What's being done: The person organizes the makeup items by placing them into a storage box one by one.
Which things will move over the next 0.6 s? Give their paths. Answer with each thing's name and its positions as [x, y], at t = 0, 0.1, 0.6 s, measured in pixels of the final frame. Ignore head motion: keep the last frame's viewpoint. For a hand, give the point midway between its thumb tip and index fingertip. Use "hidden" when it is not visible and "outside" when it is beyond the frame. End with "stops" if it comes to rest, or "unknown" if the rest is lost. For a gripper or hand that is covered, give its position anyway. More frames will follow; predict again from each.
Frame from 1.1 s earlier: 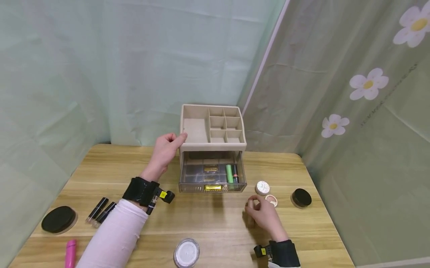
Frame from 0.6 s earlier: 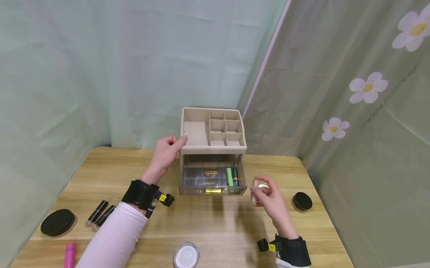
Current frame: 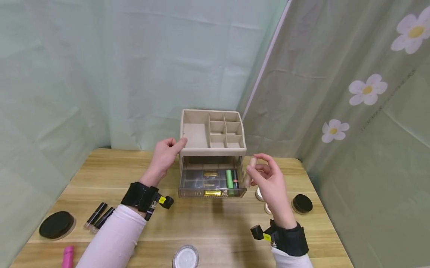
beige lipstick tube: [251, 171] [245, 170] [227, 172]
right hand: [243, 163] [238, 162] [216, 165]

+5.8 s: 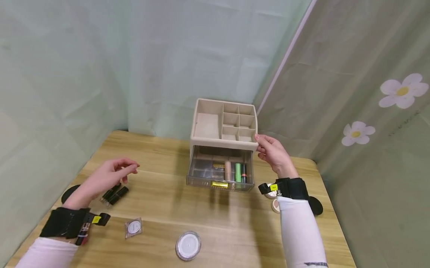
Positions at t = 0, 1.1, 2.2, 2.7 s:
black lipstick tube: [118, 196] [121, 196] [124, 197] [125, 187]
left hand: [129, 166] [113, 199] [117, 197] [120, 183]

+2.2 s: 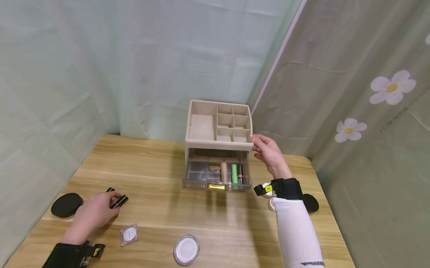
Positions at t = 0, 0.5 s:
black lipstick tube: [118, 203] [120, 192]
left hand: [111, 203] [114, 189]

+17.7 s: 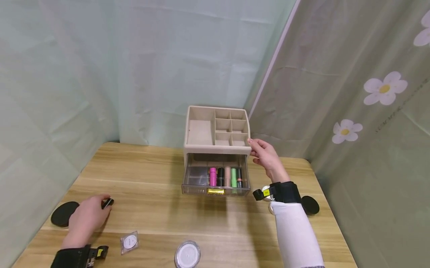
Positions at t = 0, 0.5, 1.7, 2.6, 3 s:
black lipstick tube: [107, 204] [108, 203] [110, 199] [160, 174] [194, 165]
left hand: [100, 203] [100, 202] [104, 195] [156, 168] [191, 162]

